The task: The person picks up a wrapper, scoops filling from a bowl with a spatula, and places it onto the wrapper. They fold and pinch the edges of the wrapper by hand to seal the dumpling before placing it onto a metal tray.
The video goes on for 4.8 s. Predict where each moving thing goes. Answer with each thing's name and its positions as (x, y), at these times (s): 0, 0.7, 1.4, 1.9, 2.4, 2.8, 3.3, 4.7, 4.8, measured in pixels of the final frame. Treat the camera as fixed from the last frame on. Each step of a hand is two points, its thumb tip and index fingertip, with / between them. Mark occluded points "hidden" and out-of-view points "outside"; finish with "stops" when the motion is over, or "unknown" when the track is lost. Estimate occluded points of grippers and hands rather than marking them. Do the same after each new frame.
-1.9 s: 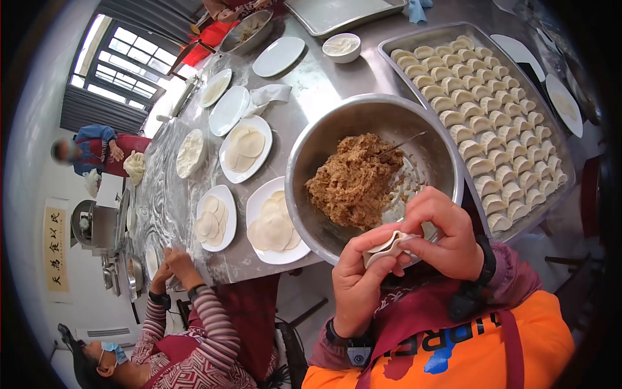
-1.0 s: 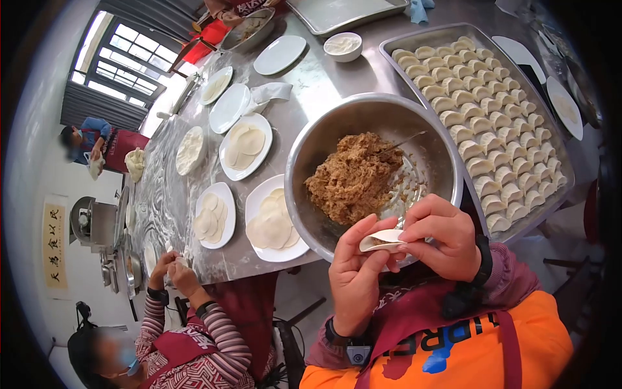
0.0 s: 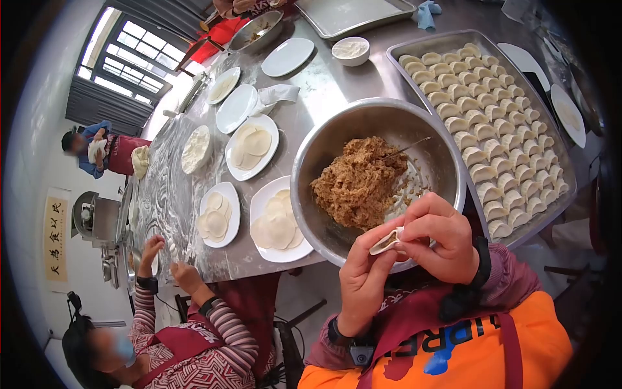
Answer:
pleated dumpling: (388, 242) (386, 243) (387, 245) (386, 237) (388, 246) (405, 258) (396, 256) (428, 239) (420, 245)
left hand: (392, 250)/(389, 219) (387, 250)/(383, 223) (390, 254)/(378, 220) (392, 257)/(369, 214) (392, 259)/(360, 213) (402, 257)/(397, 227) (404, 257)/(395, 234) (365, 252)/(414, 213) (369, 248)/(418, 214)
right hand: (401, 241)/(404, 235) (395, 245)/(398, 237) (391, 242)/(389, 232) (387, 244)/(386, 240) (387, 267)/(369, 252) (397, 261)/(391, 257) (398, 261)/(392, 256) (427, 235)/(417, 224) (429, 243)/(417, 236)

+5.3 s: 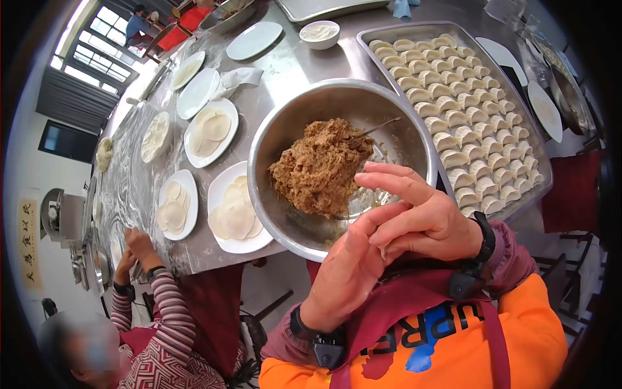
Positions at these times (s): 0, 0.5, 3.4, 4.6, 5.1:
pleated dumpling: (383, 249) (388, 235) hidden hidden hidden

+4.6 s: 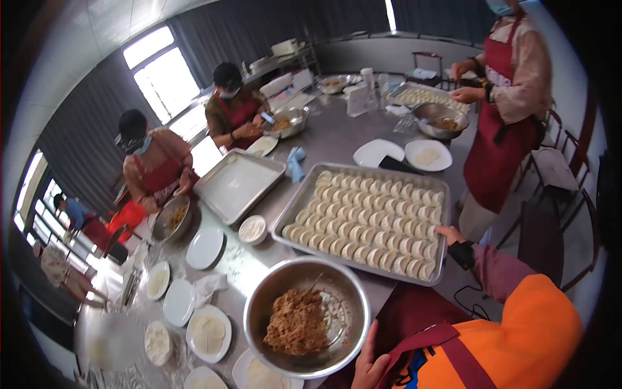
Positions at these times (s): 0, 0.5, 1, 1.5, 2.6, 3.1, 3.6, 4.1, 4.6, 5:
round dumpling wrapper: hidden hidden hidden hidden hidden hidden hidden hidden (260, 378) outside
flat metal spatula: (315, 284) (315, 284) (315, 284) (315, 284) (315, 284) (315, 284) (315, 284) (315, 284) (298, 277) (297, 278)
metal tray of dumplings: (367, 223) (367, 221) (367, 231) (371, 237) (366, 226) (366, 214) (370, 220) (363, 223) stops
left hand: (393, 358)/(379, 332) (358, 344)/(353, 331) (341, 316)/(339, 311) (330, 300)/(329, 298) (354, 336)/(351, 330) outside (267, 381)/(258, 376) (263, 380)/(259, 379) (265, 383)/(259, 380) outside
right hand: (436, 226)/(428, 229) (437, 226)/(430, 230) (437, 230)/(432, 227) (442, 237)/(441, 238) (436, 230)/(428, 228) (433, 215)/(424, 219) (438, 221)/(430, 225) (355, 259)/(346, 249) (319, 278)/(311, 267) (303, 269)/(308, 268)

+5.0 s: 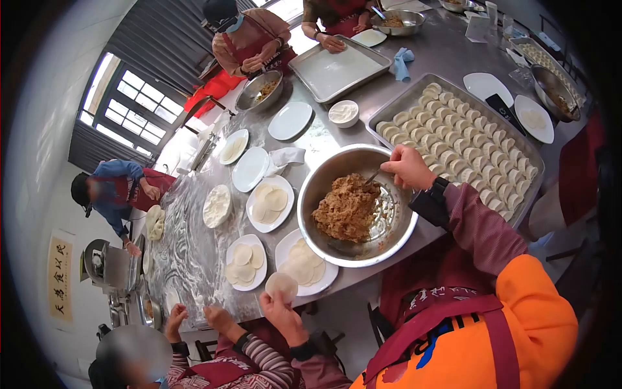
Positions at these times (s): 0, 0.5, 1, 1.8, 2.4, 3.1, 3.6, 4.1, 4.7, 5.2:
round dumpling wrapper: (282, 287) (298, 293) (311, 279) (334, 259) (344, 239) (306, 265) (313, 267) (326, 256) (327, 247) (311, 256)
flat metal spatula: (374, 176) (362, 185) (358, 172) (372, 183) (362, 244) (374, 189) (358, 195) (359, 196) (350, 258) (344, 252)
left hand: (278, 290)/(275, 286) (294, 301)/(291, 287) (299, 290)/(303, 271) (314, 269)/(325, 249) (309, 257)/(338, 226) (282, 282)/(295, 257) (290, 281)/(301, 259) (299, 270)/(315, 247) (296, 262)/(320, 236) (282, 272)/(301, 247)
right hand: (383, 169)/(388, 170) (364, 184)/(364, 183) (369, 168)/(364, 166) (383, 172)/(377, 174) (392, 261)/(379, 257) (391, 189)/(383, 184) (378, 194)/(371, 192) (386, 185)/(378, 184) (391, 269)/(375, 264) (384, 260)/(371, 255)

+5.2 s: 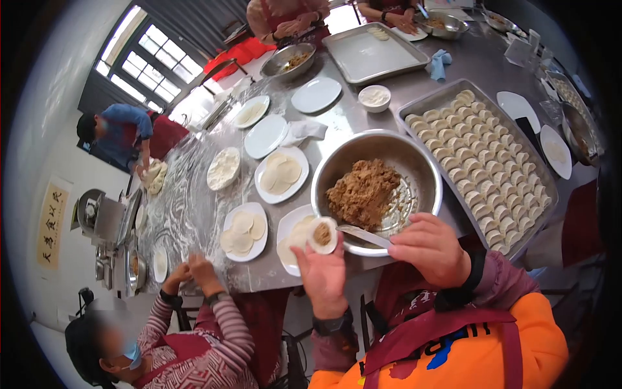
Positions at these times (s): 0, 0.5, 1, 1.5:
round dumpling wrapper: (323, 235) (345, 255) (412, 241) (415, 243)
flat metal spatula: (366, 236) (382, 179) (394, 178) (394, 178)
left hand: (289, 248)/(313, 224) (309, 263)/(333, 242) (371, 239)/(403, 224) (422, 257)/(411, 228)
right hand: (406, 253)/(396, 245) (395, 175)/(391, 170) (430, 253)/(427, 248) (426, 240)/(429, 235)

